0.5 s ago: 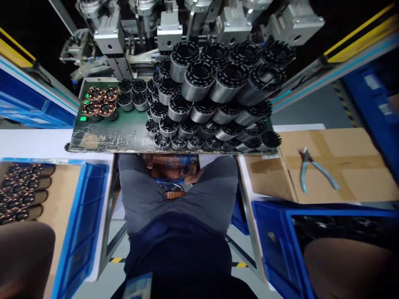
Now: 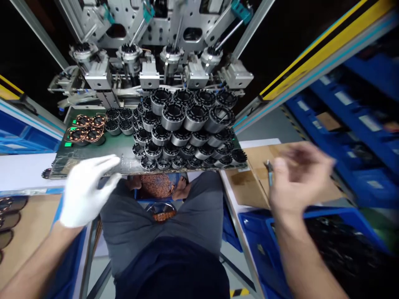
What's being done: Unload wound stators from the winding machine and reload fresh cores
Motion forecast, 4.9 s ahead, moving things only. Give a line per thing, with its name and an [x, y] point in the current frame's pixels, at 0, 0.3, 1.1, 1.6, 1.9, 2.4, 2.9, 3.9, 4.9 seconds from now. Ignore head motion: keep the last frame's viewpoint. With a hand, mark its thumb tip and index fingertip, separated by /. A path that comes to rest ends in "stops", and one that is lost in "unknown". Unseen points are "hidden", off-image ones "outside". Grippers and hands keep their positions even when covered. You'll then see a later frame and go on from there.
left hand: [118, 173]/[118, 161] [128, 161]/[128, 157] [130, 160]/[133, 157] [132, 163]/[136, 161] stops

